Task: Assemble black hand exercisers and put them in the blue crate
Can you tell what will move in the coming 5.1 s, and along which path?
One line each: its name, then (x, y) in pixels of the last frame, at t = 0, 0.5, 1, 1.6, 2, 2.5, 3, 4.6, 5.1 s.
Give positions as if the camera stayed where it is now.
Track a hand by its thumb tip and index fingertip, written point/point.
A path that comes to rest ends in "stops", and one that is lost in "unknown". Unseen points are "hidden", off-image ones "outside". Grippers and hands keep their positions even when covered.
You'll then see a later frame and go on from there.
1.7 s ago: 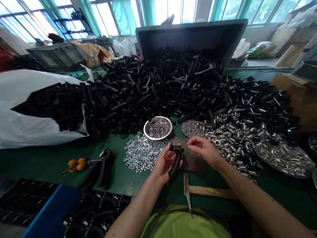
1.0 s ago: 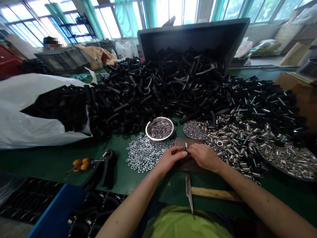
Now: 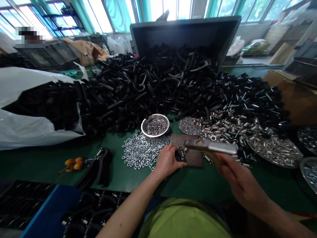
wooden-handled hammer: (214, 156) (194, 153) (202, 185) (206, 183) stops
black exerciser handle with spring and knob: (180, 155) (180, 156) (173, 152) (169, 158) (177, 156) (186, 155) (191, 171) (186, 156) (185, 158)
black hooked exerciser handle: hidden hidden hidden hidden (122, 107) (120, 121) (174, 152) (175, 156) (174, 159)
left hand: (186, 165)/(180, 151) (186, 165)/(179, 151) (177, 152)/(174, 147) (134, 114)/(136, 111) (125, 105)/(123, 103) (126, 116)/(126, 114) (195, 165)/(184, 150) (175, 141)/(173, 133) (153, 126)/(154, 127)
right hand: (216, 168)/(207, 156) (204, 159)/(197, 150) (208, 188)/(200, 177) (177, 152)/(176, 149) (180, 149)/(179, 149) (186, 144)/(184, 146) (192, 153)/(187, 155) (180, 141)/(184, 143) (153, 128)/(154, 124)

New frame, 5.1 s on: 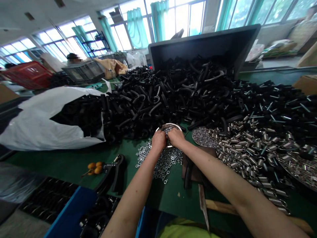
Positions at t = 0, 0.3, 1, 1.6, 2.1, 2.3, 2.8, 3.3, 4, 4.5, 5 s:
wooden-handled hammer: (224, 207) (224, 207) (224, 207) (224, 207) (224, 207) (230, 210) (213, 159) (213, 162) (244, 212) (251, 214) (251, 214)
black exerciser handle with spring and knob: (200, 173) (200, 173) (200, 173) (201, 172) (202, 172) (201, 174) (199, 178) (199, 178) (185, 167) (191, 173) (191, 173)
black hooked exerciser handle: (188, 173) (188, 173) (188, 169) (190, 162) (189, 160) (189, 159) (189, 161) (189, 161) (198, 177) (206, 177) (206, 177)
left hand: (166, 136)/(166, 137) (166, 133)/(166, 135) (191, 160)/(190, 162) (195, 160)/(194, 159) (191, 172)/(197, 158) (188, 172)/(196, 159) (187, 173)/(195, 161) (187, 173)/(192, 162) (199, 174)/(198, 166) (199, 148)/(200, 144) (199, 137)/(199, 137)

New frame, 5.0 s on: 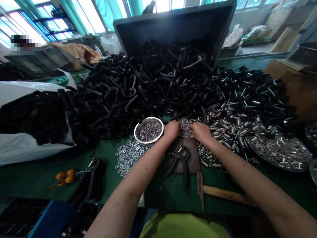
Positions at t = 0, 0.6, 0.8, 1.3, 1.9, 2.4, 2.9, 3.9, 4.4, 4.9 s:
wooden-handled hammer: (223, 194) (223, 194) (223, 194) (223, 194) (223, 194) (223, 193) (196, 153) (201, 165) (208, 177) (216, 189)
black exerciser handle with spring and knob: (172, 165) (172, 165) (172, 164) (174, 165) (175, 161) (173, 157) (172, 158) (173, 160) (106, 156) hidden
black hooked exerciser handle: (186, 167) (186, 167) (186, 167) (186, 168) (185, 168) (185, 168) (184, 169) (185, 169) (119, 160) hidden
left hand: (181, 129)/(180, 128) (181, 145)/(178, 145) (183, 158)/(180, 157) (183, 159)/(180, 158) (184, 158)/(180, 157) (183, 160)/(181, 156) (174, 168)/(182, 157) (172, 169)/(174, 164) (108, 163)/(107, 161) (104, 152)/(102, 148)
right hand: (191, 129)/(192, 131) (192, 129)/(192, 129) (190, 132)/(190, 132) (181, 148)/(183, 147) (187, 157)/(187, 151) (221, 196)/(218, 190) (202, 157)/(195, 147) (203, 169)/(195, 154) unknown

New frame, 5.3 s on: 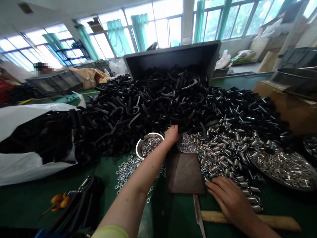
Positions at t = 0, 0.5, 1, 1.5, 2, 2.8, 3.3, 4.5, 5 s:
black slotted exerciser handle: (173, 123) (165, 134) (136, 184) (157, 183) (165, 199) (181, 220) (175, 220) (153, 232) (155, 230)
steel coil spring: hidden hidden hidden (208, 186) (188, 197) (188, 194) (179, 192) (152, 196) (154, 196)
left hand: (178, 134)/(178, 130) (166, 134)/(167, 129) (148, 185)/(147, 182) (151, 180)/(156, 179) (183, 203)/(181, 196) (191, 208)/(188, 205) (191, 226)/(188, 221) (157, 214)/(161, 213) (160, 215)/(164, 214)
right hand: (214, 190)/(206, 185) (202, 151)/(201, 153) (211, 186)/(212, 187) (204, 188)/(204, 184) (184, 200)/(185, 194) (187, 198)/(183, 192) (175, 189)/(175, 191) (160, 179)/(160, 181) (166, 184)/(167, 182)

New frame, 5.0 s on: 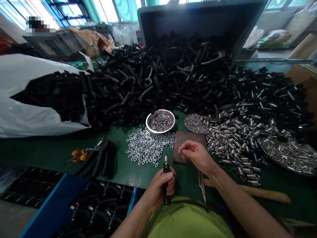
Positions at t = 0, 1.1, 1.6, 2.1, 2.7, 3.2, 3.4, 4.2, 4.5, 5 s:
black slotted exerciser handle: (166, 183) (191, 174) (182, 169) (184, 173) (185, 175) (190, 176) (195, 180) (188, 171) (191, 174) (185, 172)
steel coil spring: (166, 160) (194, 159) (185, 152) (186, 154) (184, 153) (191, 155) (198, 157) (188, 150) (185, 153) (182, 154)
adjusting screw with black knob: hidden hidden hidden hidden hidden hidden hidden (260, 156) (229, 160) (193, 162)
left hand: (172, 174)/(174, 174) (195, 163)/(198, 169) (183, 154)/(190, 167) (186, 156)/(192, 168) (184, 154)/(194, 166) (189, 156)/(199, 170) (194, 160)/(202, 176) (186, 152)/(193, 160) (187, 157)/(189, 161) (185, 159)/(186, 161)
right hand: (180, 151)/(180, 150) outside (221, 133)/(218, 135) (214, 155)/(214, 157) (213, 159)/(213, 160) (207, 160)/(208, 164) (199, 165)/(198, 167) (263, 164)/(265, 163) (238, 165)/(234, 159) (193, 166)/(192, 160)

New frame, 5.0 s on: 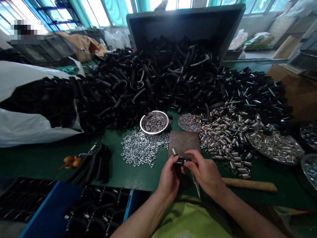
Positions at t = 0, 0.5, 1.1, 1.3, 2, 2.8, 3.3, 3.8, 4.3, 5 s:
black slotted exerciser handle: (178, 169) (175, 162) (180, 152) (182, 153) (182, 153) (184, 153) (183, 153) (184, 154) (175, 152) (176, 156)
steel coil spring: (174, 152) (172, 149) (182, 144) (183, 144) (186, 146) (187, 145) (187, 145) (188, 145) (182, 137) (180, 140)
adjusting screw with black knob: (185, 159) (180, 158) (182, 157) (184, 157) (184, 157) hidden hidden hidden (174, 142) (174, 145)
small metal rivet: hidden hidden hidden hidden hidden hidden hidden (191, 122) (190, 131) (184, 148)
left hand: (178, 157)/(179, 159) (176, 155)/(177, 153) (186, 160)/(178, 147) (187, 162)/(180, 147) (187, 162)/(180, 147) (189, 162)/(184, 144) (188, 163)/(185, 145) (188, 163)/(185, 145) (172, 140)/(175, 141) (172, 143)/(178, 147)
right hand: (185, 163)/(184, 157) (184, 158)/(180, 157) (174, 133)/(175, 136) (160, 125)/(160, 127) (172, 130)/(170, 132) (188, 128)/(186, 128) (190, 124)/(189, 125) (191, 123)/(190, 124) (191, 131)/(189, 130) (186, 148)/(185, 150)

